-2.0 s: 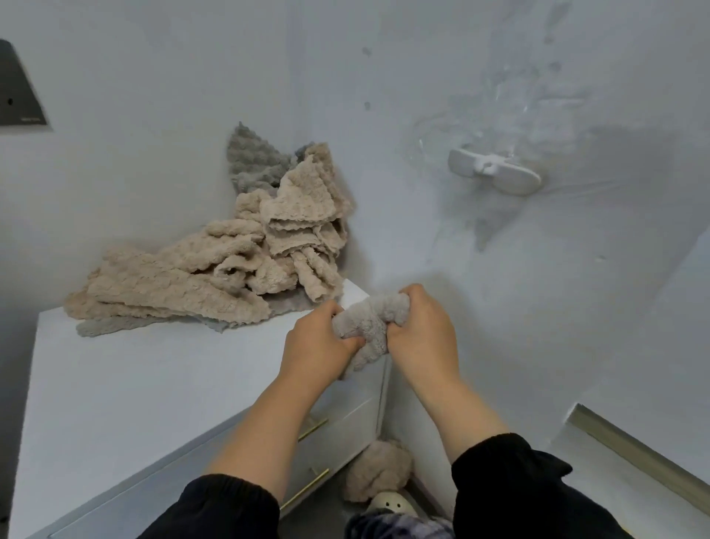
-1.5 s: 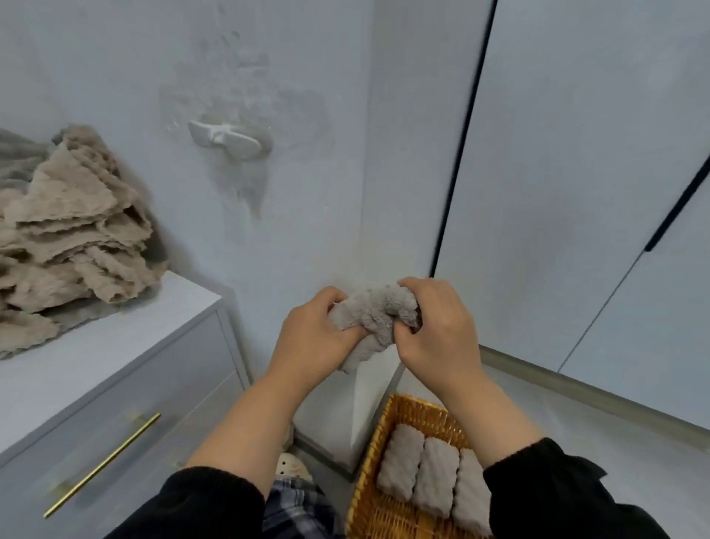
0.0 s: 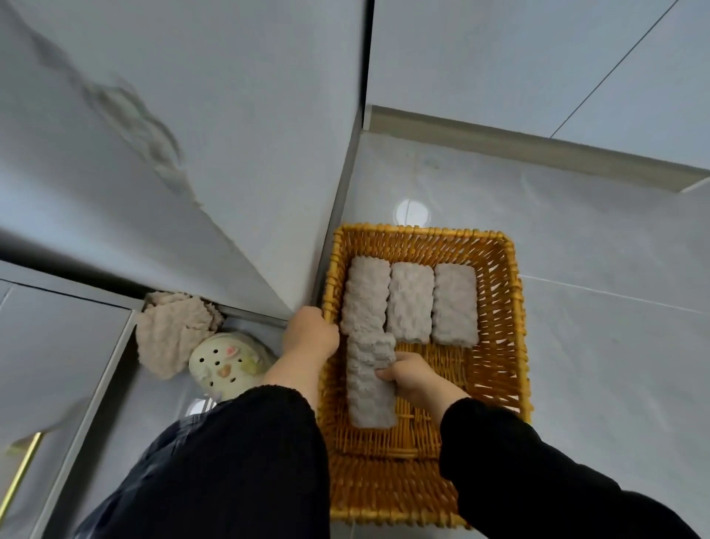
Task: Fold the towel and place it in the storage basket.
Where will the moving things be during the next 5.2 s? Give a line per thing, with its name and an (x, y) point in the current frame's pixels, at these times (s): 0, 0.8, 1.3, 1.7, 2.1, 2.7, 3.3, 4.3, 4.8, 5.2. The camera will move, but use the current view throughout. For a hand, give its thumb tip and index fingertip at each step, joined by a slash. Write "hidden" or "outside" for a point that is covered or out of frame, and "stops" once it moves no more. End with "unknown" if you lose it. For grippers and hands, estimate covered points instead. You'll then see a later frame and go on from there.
gray textured towel: (371, 380) (351, 383) (349, 383) (356, 387) (356, 387) hidden hidden hidden hidden hidden
beige textured towel: (174, 331) (174, 331) (174, 331) (174, 331) (174, 331) (169, 330) (189, 324) outside hidden hidden
left hand: (329, 322)/(331, 330) (334, 319)/(330, 326) (332, 319)/(330, 324) (344, 330)/(343, 320) (233, 334)/(225, 311) (135, 354)/(137, 356) (191, 349)/(183, 328) unknown
right hand: (377, 378)/(368, 365) (364, 387)/(364, 350) (352, 390)/(360, 361) (369, 339)/(378, 300) (293, 347)/(290, 298) (169, 328)/(159, 304) (203, 343)/(200, 332) unknown

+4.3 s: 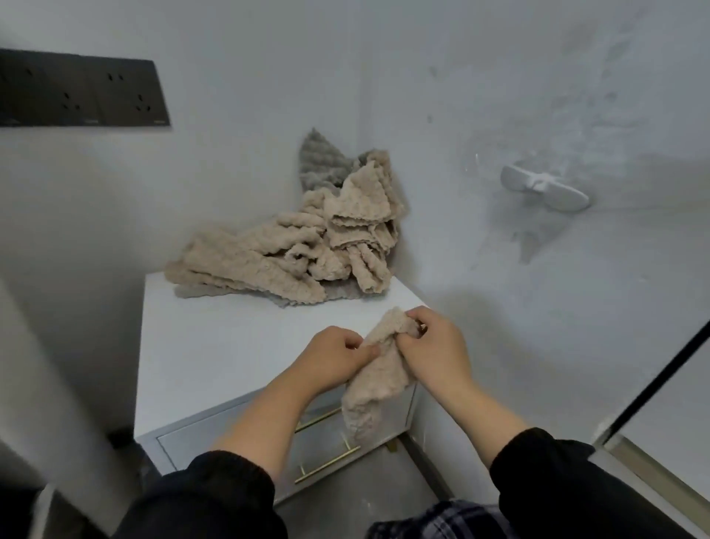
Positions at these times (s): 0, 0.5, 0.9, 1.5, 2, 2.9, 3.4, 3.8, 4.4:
beige textured towel: (379, 372) (295, 345) (336, 338) (340, 374) (349, 383) (281, 324) (294, 339) (292, 344) (296, 351)
left hand: (381, 347)/(357, 363) (277, 289)/(283, 320) (320, 327)/(317, 285) (295, 356)/(292, 366) (264, 354)/(261, 356) (195, 277)/(201, 259) (204, 324)/(217, 314) (203, 378)/(221, 376) (225, 389)/(226, 399)
right hand: (402, 333)/(394, 321) (316, 285)/(331, 294) (334, 284)/(327, 279) (381, 284)/(382, 284) (407, 300)/(417, 312) (365, 254)/(354, 249) (378, 316)/(368, 311) (384, 347)/(374, 342) (400, 349)/(395, 355)

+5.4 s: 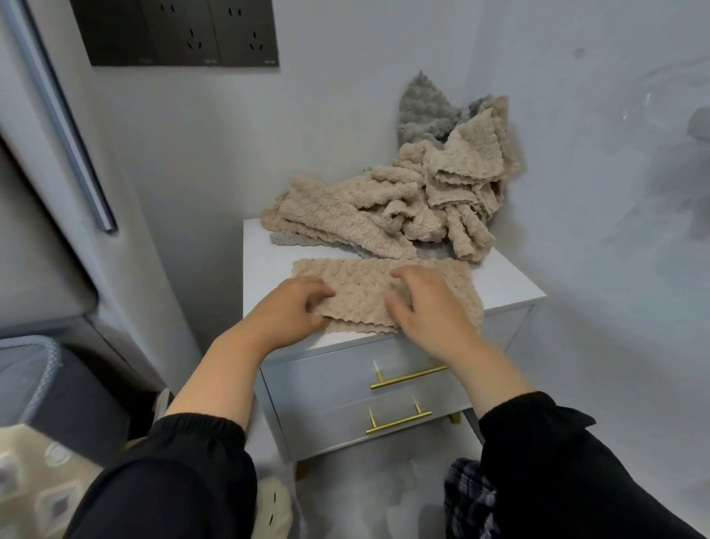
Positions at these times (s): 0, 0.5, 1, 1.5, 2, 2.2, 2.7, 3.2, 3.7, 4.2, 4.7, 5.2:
beige textured towel: (379, 295) (381, 291) (376, 296) (390, 295) (388, 297) (388, 297) (389, 296) (431, 337) (450, 328) (420, 329) (397, 332) (391, 307)
left hand: (327, 319)/(333, 290) (305, 304)/(315, 303) (318, 296)/(306, 315) (419, 338)/(410, 288) (399, 334)/(407, 284) (399, 333)/(406, 281) (405, 323)/(410, 285) (456, 304)/(434, 319) (428, 288)/(426, 294) (412, 269)/(408, 279) (359, 276)/(358, 287) (340, 230)/(358, 240)
right hand: (385, 289)/(391, 267) (354, 306)/(351, 301) (383, 293)/(382, 306) (479, 291)/(492, 319) (470, 316)/(477, 323) (480, 296)/(485, 303) (475, 299)/(482, 302) (494, 268)/(486, 260) (478, 269)/(472, 257) (454, 280)/(455, 266) (441, 274)/(451, 285) (447, 223)/(432, 234)

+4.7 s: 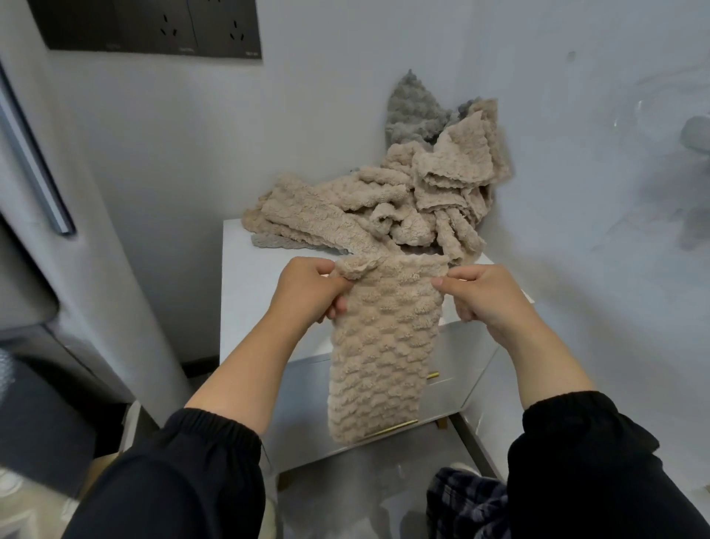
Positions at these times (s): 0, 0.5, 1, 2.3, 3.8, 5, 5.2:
beige textured towel: (385, 342) (378, 314) (381, 333) (386, 308) (385, 291) (517, 339) (601, 425)
left hand: (345, 283)/(344, 295) (326, 234)/(345, 245) (334, 299)/(339, 295) (349, 276)/(354, 261) (342, 288)/(348, 273) (488, 347)/(475, 323) (563, 441)/(555, 400)
right hand: (431, 281)/(440, 292) (437, 228)/(422, 239) (418, 288)/(413, 285) (416, 278)/(414, 268) (428, 286)/(412, 263) (540, 347)/(543, 356) (627, 436)/(663, 453)

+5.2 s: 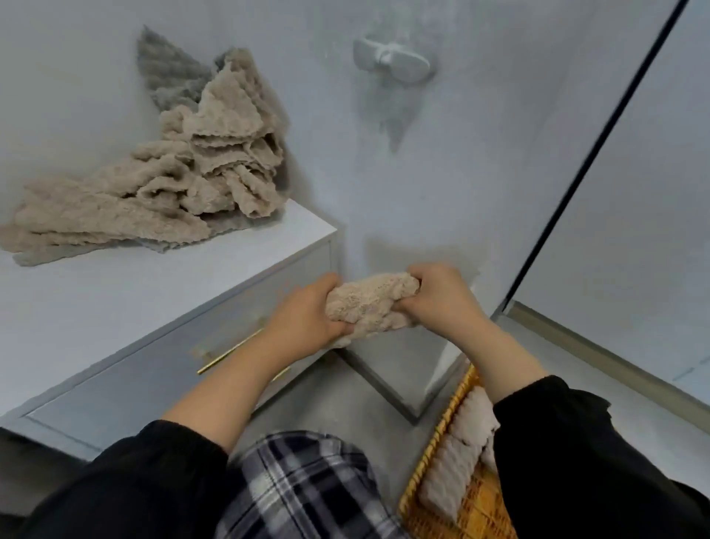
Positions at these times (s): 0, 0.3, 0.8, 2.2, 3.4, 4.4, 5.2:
beige textured towel: (372, 304) (448, 348) (522, 397) (481, 505) (502, 492) hidden hidden
beige textured towel: (102, 216) (102, 216) (102, 216) (102, 216) (102, 216) (102, 216) (85, 212)
left hand: (355, 328)/(342, 300) (434, 374)/(424, 353) (522, 415)/(513, 408) (437, 422)/(434, 423) (435, 328)/(431, 321) (149, 274)/(122, 240) (121, 266)/(74, 242)
right hand: (394, 305)/(412, 306) (469, 339)/(469, 335) (537, 392)/(513, 386) (503, 485)/(517, 485) (476, 346)/(478, 324) (212, 237)/(224, 207) (124, 241)/(105, 186)

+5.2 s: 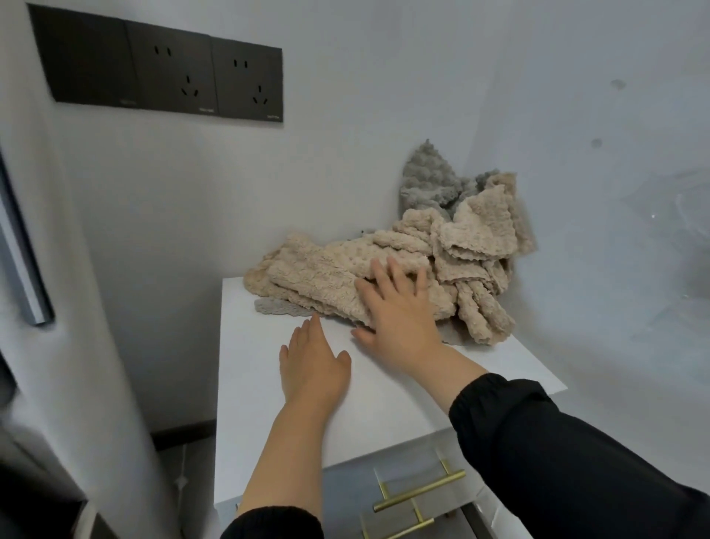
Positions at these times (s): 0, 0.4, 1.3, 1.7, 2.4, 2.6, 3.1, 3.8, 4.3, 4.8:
gray textured towel: (283, 308) (283, 308) (352, 294) (335, 301) (442, 390) (455, 384) (489, 392) (525, 432) (493, 502) (460, 461)
beige textured towel: (324, 281) (328, 270) (340, 254) (379, 254) (343, 297) stops
left hand: (338, 346)/(308, 307) (329, 334)/(306, 294) (327, 270)/(335, 272) (316, 236)/(325, 234) (429, 300)/(432, 302) (433, 315)/(438, 307) (449, 309)/(456, 284) (418, 334)/(429, 346) (377, 372)/(389, 376) (346, 348)/(356, 359)
right hand: (351, 323)/(358, 268) (374, 279)/(364, 238) (381, 265)/(394, 232) (380, 266)/(390, 245) (498, 347)/(493, 350) (453, 404)/(463, 380) (437, 417)/(441, 369) (536, 328)/(537, 343) (522, 404)/(517, 382) (550, 382)/(557, 398)

